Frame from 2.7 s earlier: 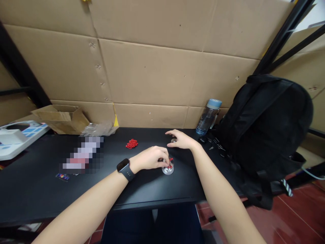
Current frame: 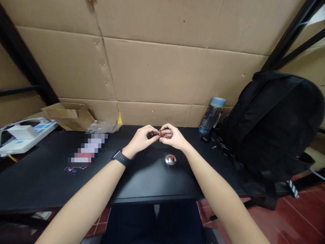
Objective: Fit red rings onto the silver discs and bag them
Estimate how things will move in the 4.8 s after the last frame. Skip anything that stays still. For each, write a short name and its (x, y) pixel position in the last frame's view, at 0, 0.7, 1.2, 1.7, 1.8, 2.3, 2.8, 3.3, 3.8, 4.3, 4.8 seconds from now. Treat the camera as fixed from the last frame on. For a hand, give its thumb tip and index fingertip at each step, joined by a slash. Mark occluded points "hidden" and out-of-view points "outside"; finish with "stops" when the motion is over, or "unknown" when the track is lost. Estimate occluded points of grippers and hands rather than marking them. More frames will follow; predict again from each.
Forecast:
silver disc: (160, 135) (165, 132) (175, 137) (176, 140) (176, 140) hidden hidden hidden hidden hidden hidden
silver disc: (170, 160) (170, 160) (170, 160) (170, 160) (170, 160) (162, 161) (154, 149) (148, 136) (149, 137) (159, 136) (173, 141)
small red ring: (156, 134) (153, 130) (134, 137) (135, 138) (135, 138) hidden hidden hidden hidden hidden hidden
small red ring: (173, 158) (173, 158) (173, 158) (173, 158) (173, 158) (172, 157) (165, 147) (160, 135) (157, 137) (155, 139) (146, 135)
left hand: (159, 137)/(159, 136) (150, 131)/(150, 132) (134, 137)/(134, 137) (133, 139)/(135, 138) (133, 140)/(135, 138) (133, 140)/(135, 139) (138, 134)/(141, 133) (161, 137)/(160, 137) (157, 137)/(158, 139) (151, 139)/(153, 140) (144, 135)/(144, 136)
right hand: (160, 140)/(162, 131) (165, 139)/(165, 130) (177, 140)/(176, 136) (178, 143)/(176, 138) (178, 143)/(176, 139) (173, 155)/(173, 150) (167, 147)/(168, 147) (161, 136)/(164, 136) (158, 143)/(157, 132) (163, 142)/(163, 132) (178, 144)/(175, 136)

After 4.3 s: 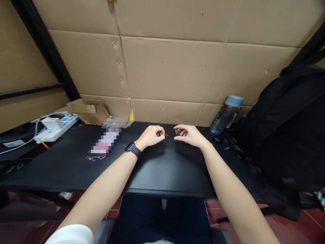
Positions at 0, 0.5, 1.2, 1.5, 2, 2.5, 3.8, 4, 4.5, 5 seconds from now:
silver disc: (177, 132) (186, 138) (186, 138) (186, 139) (186, 139) (188, 137) hidden hidden hidden hidden
small red ring: (167, 136) (158, 132) (150, 132) hidden hidden hidden hidden hidden hidden hidden
left hand: (162, 136)/(164, 137) (155, 132)/(155, 133) (148, 132)/(148, 132) (146, 132)/(146, 133) (142, 130)/(146, 129) (166, 139)/(170, 139) (160, 139)/(158, 131) (161, 140)/(158, 132) unknown
right hand: (174, 139)/(174, 130) (188, 143)/(186, 135) (187, 144)/(184, 136) (187, 144)/(184, 137) (188, 144)/(184, 136) (190, 141)/(186, 135) (178, 135)/(180, 131) (178, 135)/(181, 131) (180, 137)/(181, 132) (178, 138)/(181, 132)

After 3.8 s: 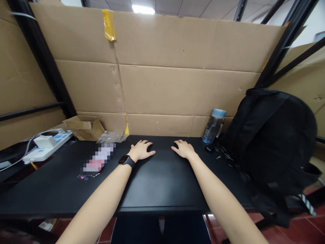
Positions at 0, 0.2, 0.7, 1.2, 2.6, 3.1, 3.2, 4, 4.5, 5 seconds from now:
silver disc: hidden hidden hidden hidden (181, 148) (181, 149) (182, 148) (167, 143) (166, 143) (163, 142)
small red ring: hidden hidden hidden hidden (142, 149) (147, 148) (148, 148) (157, 145) (160, 145) (160, 142)
right hand: (172, 147)/(174, 143) (172, 147)/(174, 143) (174, 149)/(175, 144) (173, 150)/(175, 144) (183, 151)/(179, 145) (185, 151)/(180, 146) (185, 150)/(180, 144) (168, 148)/(164, 139) (166, 149)/(164, 139) (163, 148)/(163, 138)

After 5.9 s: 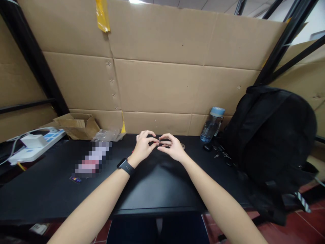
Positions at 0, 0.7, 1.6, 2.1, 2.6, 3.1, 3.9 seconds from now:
silver disc: hidden hidden (182, 146) (179, 146) (180, 146) (180, 146) (165, 138)
silver disc: (159, 142) (160, 143) (161, 158) (162, 161) stops
small red ring: (158, 142) (160, 143) (163, 156) (162, 158) stops
small red ring: hidden hidden hidden hidden (141, 146) (142, 140) (154, 140)
left hand: (157, 143)/(158, 143) (159, 143)/(159, 145) (149, 142)/(152, 141) (137, 143)/(140, 144) (142, 145)/(139, 147) (143, 140)/(141, 141) (155, 141)/(155, 141)
right hand: (159, 149)/(162, 139) (161, 145)/(161, 146) (164, 156)/(165, 157) (178, 148)/(174, 145) (180, 149)/(177, 146) (181, 150)/(178, 145) (164, 142)/(167, 132)

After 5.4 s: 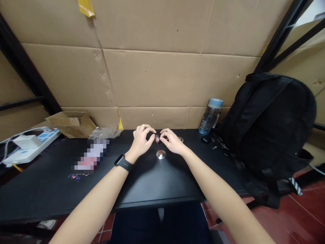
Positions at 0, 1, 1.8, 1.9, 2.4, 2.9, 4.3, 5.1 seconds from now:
silver disc: (157, 138) (163, 146) (163, 146) (163, 146) (163, 146) (163, 147) (159, 135) (159, 137)
silver disc: (161, 155) (161, 155) (161, 155) (161, 155) (161, 155) (161, 156) (158, 135) (158, 137)
small red ring: (156, 140) (164, 143) (164, 143) (164, 143) (164, 143) (164, 144) (161, 135) (161, 137)
small clear plastic bag: hidden (106, 132) (120, 113) (147, 122) (158, 138) (155, 139) stops
left hand: (155, 135)/(156, 134) (107, 133)/(102, 130) (126, 123)/(126, 118) (146, 130)/(149, 125) (156, 139)/(158, 137) (161, 154)/(162, 157) (155, 134)/(155, 135) (157, 136)/(156, 137)
right hand: (160, 138)/(161, 141) (167, 139)/(166, 139) (170, 138)/(169, 136) (170, 139)/(168, 137) (168, 142)/(170, 142) (164, 144)/(165, 145) (161, 136)/(161, 136) (160, 138)/(158, 132)

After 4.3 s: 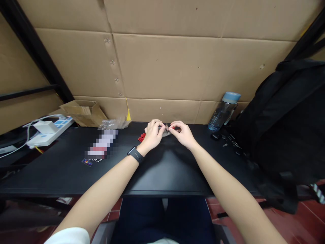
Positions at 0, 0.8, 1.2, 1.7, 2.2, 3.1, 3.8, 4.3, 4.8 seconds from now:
silver disc: (168, 128) (168, 130) (174, 127) (182, 129) (180, 138) (174, 139) (172, 140) (170, 140) (169, 135)
silver disc: (166, 128) (166, 130) (173, 127) (180, 130) (178, 139) (172, 140) (171, 142) (169, 141) (168, 135)
small red ring: (170, 128) (169, 130) (177, 126) (184, 128) (181, 137) hidden hidden hidden hidden
small clear plastic bag: (165, 133) (165, 133) (164, 132) (171, 137) (169, 136) (168, 136) (170, 138) (170, 139) (170, 135)
left hand: (164, 127)/(164, 128) (165, 130)/(164, 131) (166, 137)/(164, 131) (167, 147)/(173, 145) (169, 152)/(176, 146) (168, 151)/(176, 147) (166, 151)/(174, 147) (161, 140)/(170, 137) (163, 135)/(163, 135)
right hand: (169, 129)/(170, 130) (169, 131)/(167, 125) (174, 128)/(174, 121) (178, 135)/(177, 129) (178, 147)/(178, 141) (176, 143)/(174, 139) (171, 138)/(172, 133) (176, 135)/(171, 134) (175, 135)/(175, 136)

